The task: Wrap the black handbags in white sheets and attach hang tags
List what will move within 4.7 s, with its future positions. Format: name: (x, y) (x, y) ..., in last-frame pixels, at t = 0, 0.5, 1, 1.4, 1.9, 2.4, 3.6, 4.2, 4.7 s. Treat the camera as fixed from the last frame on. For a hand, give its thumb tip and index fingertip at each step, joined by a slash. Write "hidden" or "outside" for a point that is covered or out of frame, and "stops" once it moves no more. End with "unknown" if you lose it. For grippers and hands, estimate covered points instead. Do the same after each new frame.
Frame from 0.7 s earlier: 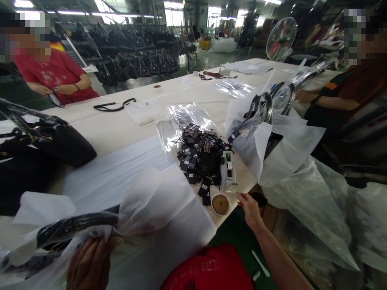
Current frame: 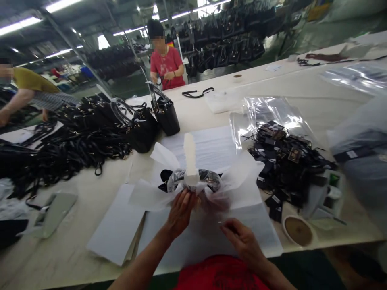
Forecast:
black handbag with plastic-wrapped handles: (192, 187) (187, 185) (185, 183) (186, 182) (189, 182) (189, 182) (191, 189) stops
white wrapping sheet: (209, 197) (187, 198) (181, 197) (179, 197) (179, 196) (176, 196) (200, 205) stops
black hang tag: hidden hidden hidden hidden hidden hidden (268, 181) (246, 206) (234, 209)
left hand: (187, 205)/(196, 194) (187, 208)/(193, 197) (187, 203)/(194, 190) (187, 201)/(194, 188) (185, 200)/(193, 187) (185, 203)/(194, 192) unknown
right hand: (225, 228)/(225, 232) (190, 194)/(192, 202) (191, 192)/(191, 197) (191, 194)/(193, 197) (197, 194)/(196, 204) (197, 198)/(195, 206) (275, 182)/(275, 186) (255, 209)/(252, 212) (238, 214)/(237, 218)

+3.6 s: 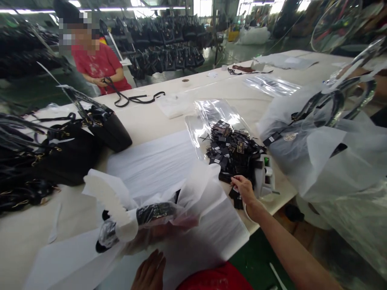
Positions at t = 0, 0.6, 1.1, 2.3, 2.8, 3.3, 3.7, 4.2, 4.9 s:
black handbag with plastic-wrapped handles: (151, 226) (151, 226) (151, 226) (151, 226) (149, 224) (146, 219) (147, 218) (146, 218) (153, 222)
white wrapping sheet: (172, 226) (172, 226) (172, 226) (172, 226) (147, 243) (100, 278) (100, 278) (100, 278) (131, 266)
black hang tag: (226, 178) (211, 218) (201, 227) (141, 275) (154, 236) (147, 243) (142, 249) (144, 257) (148, 269)
right hand: (231, 178)/(232, 181) (218, 220)/(217, 221) (204, 233)/(205, 234) (137, 278)/(144, 288) (124, 236)/(137, 246) (136, 233)/(148, 241) (133, 233)/(146, 244) (128, 240)/(138, 240) (141, 247)/(136, 239)

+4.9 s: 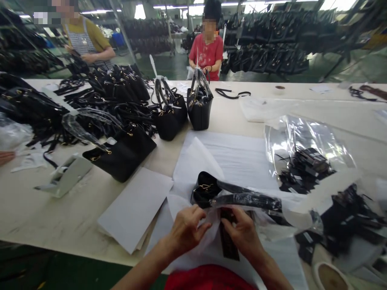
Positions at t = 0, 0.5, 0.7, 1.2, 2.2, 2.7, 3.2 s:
white wrapping sheet: (212, 226) (212, 223) (217, 228) (202, 223) (191, 198) stops
black hang tag: (229, 240) (237, 237) (240, 236) (214, 237) hidden hidden (209, 213)
left hand: (206, 220)/(204, 221) (214, 231)/(205, 229) (212, 225)/(210, 225) (201, 221)/(199, 227) unknown
right hand: (224, 219)/(219, 209) (226, 221)/(225, 211) (231, 223)/(228, 213) (216, 242)/(210, 232) unknown

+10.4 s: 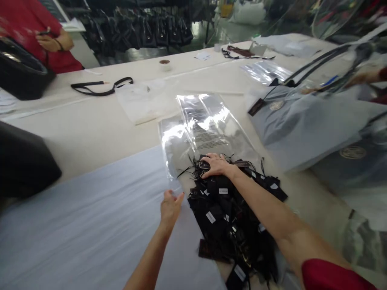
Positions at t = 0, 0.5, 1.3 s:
right hand: (201, 178)/(200, 161) (207, 197)/(200, 177) outside

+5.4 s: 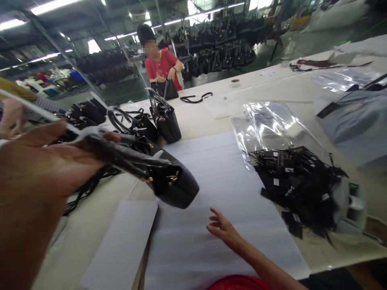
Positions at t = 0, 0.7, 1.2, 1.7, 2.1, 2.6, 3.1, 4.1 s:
black handbag with plastic-wrapped handles: (169, 181) (211, 184) stops
roll of tape: (376, 230) (376, 230) (376, 230) outside outside hidden hidden hidden
white wrapping sheet: (215, 205) (215, 205) (215, 205) (215, 205) (215, 205) (219, 222) (218, 226) (224, 222)
left hand: (69, 131)/(99, 135) (202, 145)/(212, 141) unknown
right hand: (209, 226)/(209, 209) (237, 191)/(237, 188) (267, 222)/(265, 211) (384, 244)/(380, 232) (279, 260)/(276, 260) outside/(221, 275) (227, 265)/(218, 248) (230, 267)/(225, 266)

